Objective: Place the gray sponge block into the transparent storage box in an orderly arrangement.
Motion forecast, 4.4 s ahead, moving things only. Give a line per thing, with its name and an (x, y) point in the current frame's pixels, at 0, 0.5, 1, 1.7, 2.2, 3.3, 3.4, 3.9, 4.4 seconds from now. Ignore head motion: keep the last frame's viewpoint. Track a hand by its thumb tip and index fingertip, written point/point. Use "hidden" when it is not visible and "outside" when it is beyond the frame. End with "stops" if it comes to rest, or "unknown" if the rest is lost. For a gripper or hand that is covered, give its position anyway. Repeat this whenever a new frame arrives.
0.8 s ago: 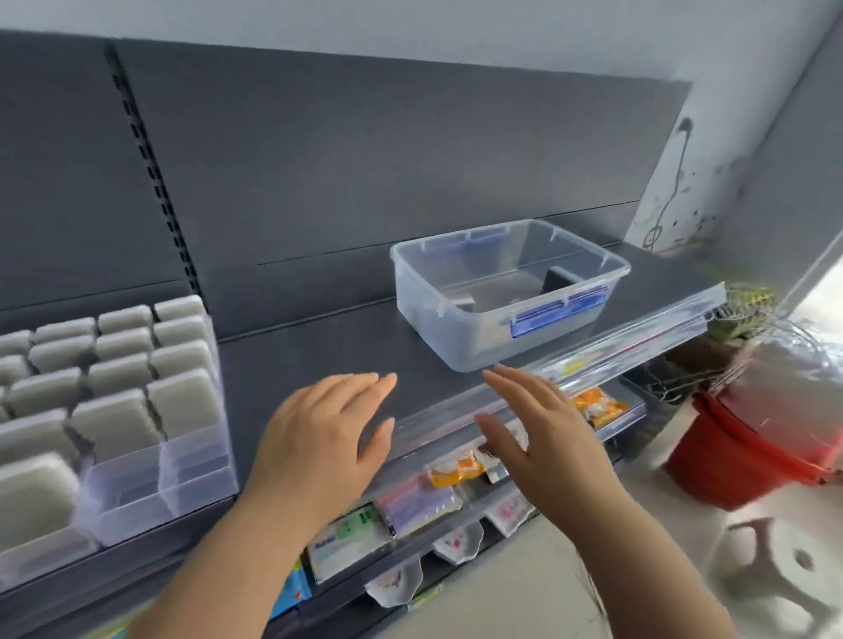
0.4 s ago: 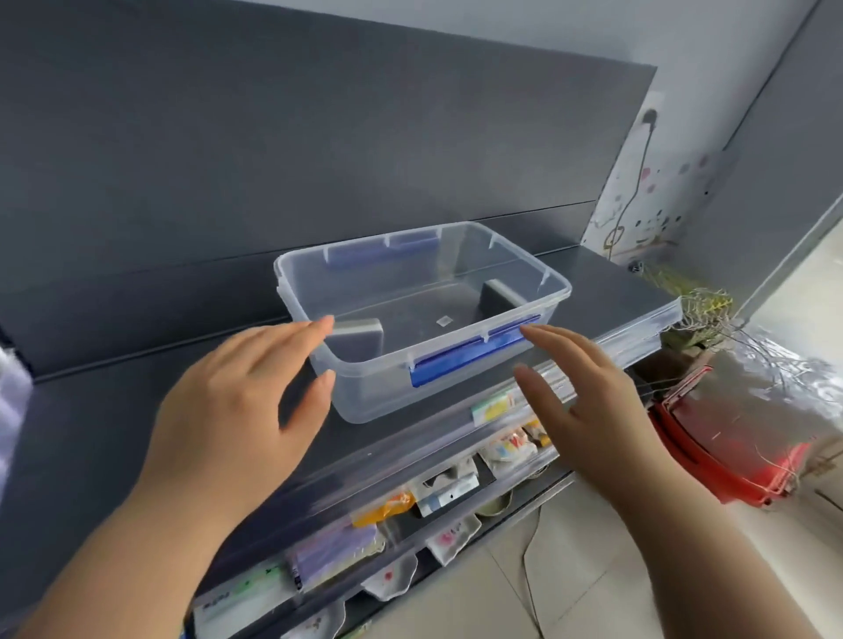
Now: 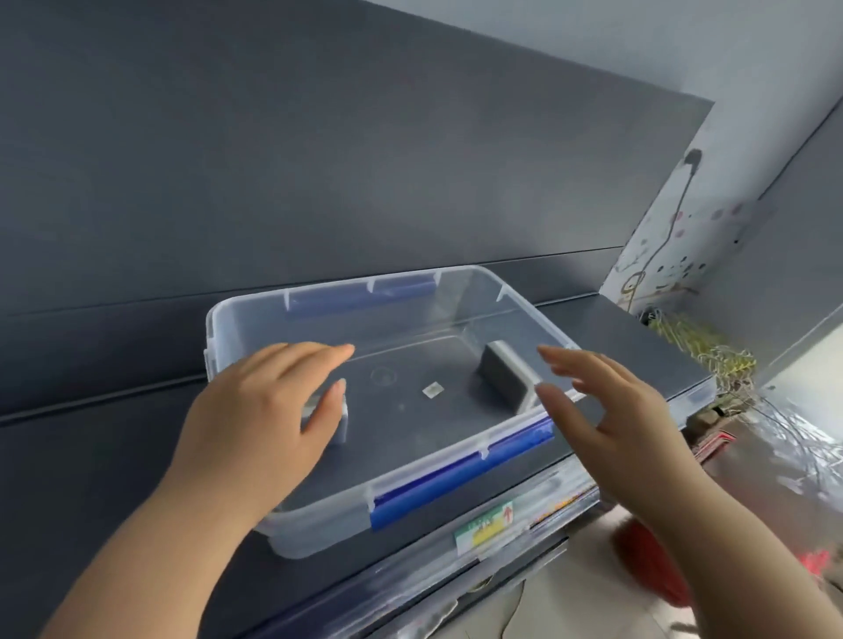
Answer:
gray sponge block: (335, 419) (335, 419) (351, 379) (358, 420) (363, 407) (419, 298) (400, 312) hidden hidden
gray sponge block: (510, 375) (514, 379) (510, 376) (409, 380) (407, 386) (453, 295) (443, 301) outside hidden
left hand: (336, 382)/(345, 354) (337, 391)/(343, 381) (325, 379)/(339, 362) (364, 408)/(343, 370) (379, 424)/(332, 371) (422, 293)/(422, 248) (410, 303)/(392, 259) unknown
right hand: (537, 389)/(530, 344) (488, 371)/(479, 345) (488, 366)/(486, 353) (432, 341)/(413, 332) (420, 381)/(379, 338) (446, 298)/(435, 262) (438, 304)/(423, 264) outside unknown

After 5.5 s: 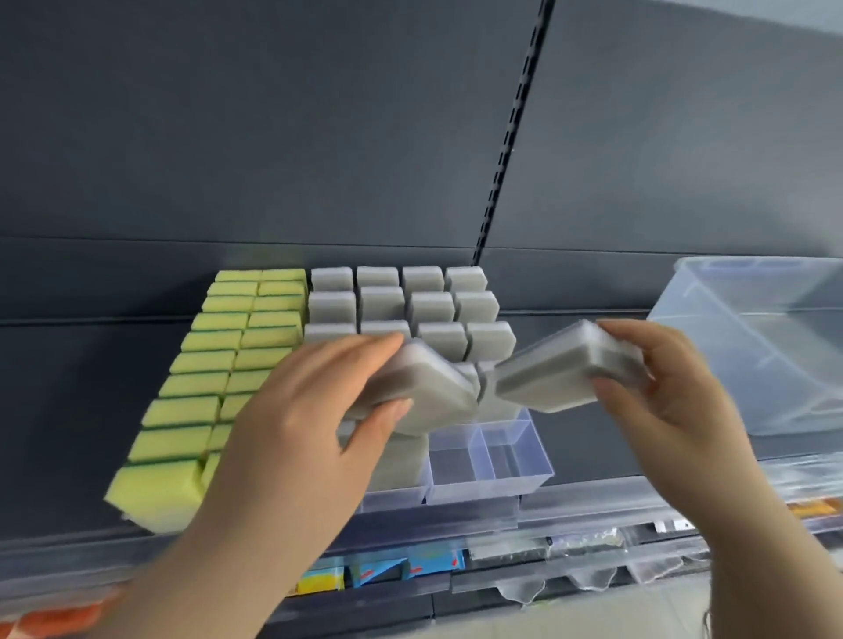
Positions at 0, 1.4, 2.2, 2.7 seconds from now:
gray sponge block: (416, 386) (487, 417) (476, 438) (473, 448)
gray sponge block: (569, 368) (525, 444) stops
left hand: (403, 401)/(398, 333) (482, 427)/(482, 377) (464, 466)/(481, 413) (452, 474)/(465, 447)
right hand: (596, 380)/(594, 331) (526, 438)/(509, 400) stops

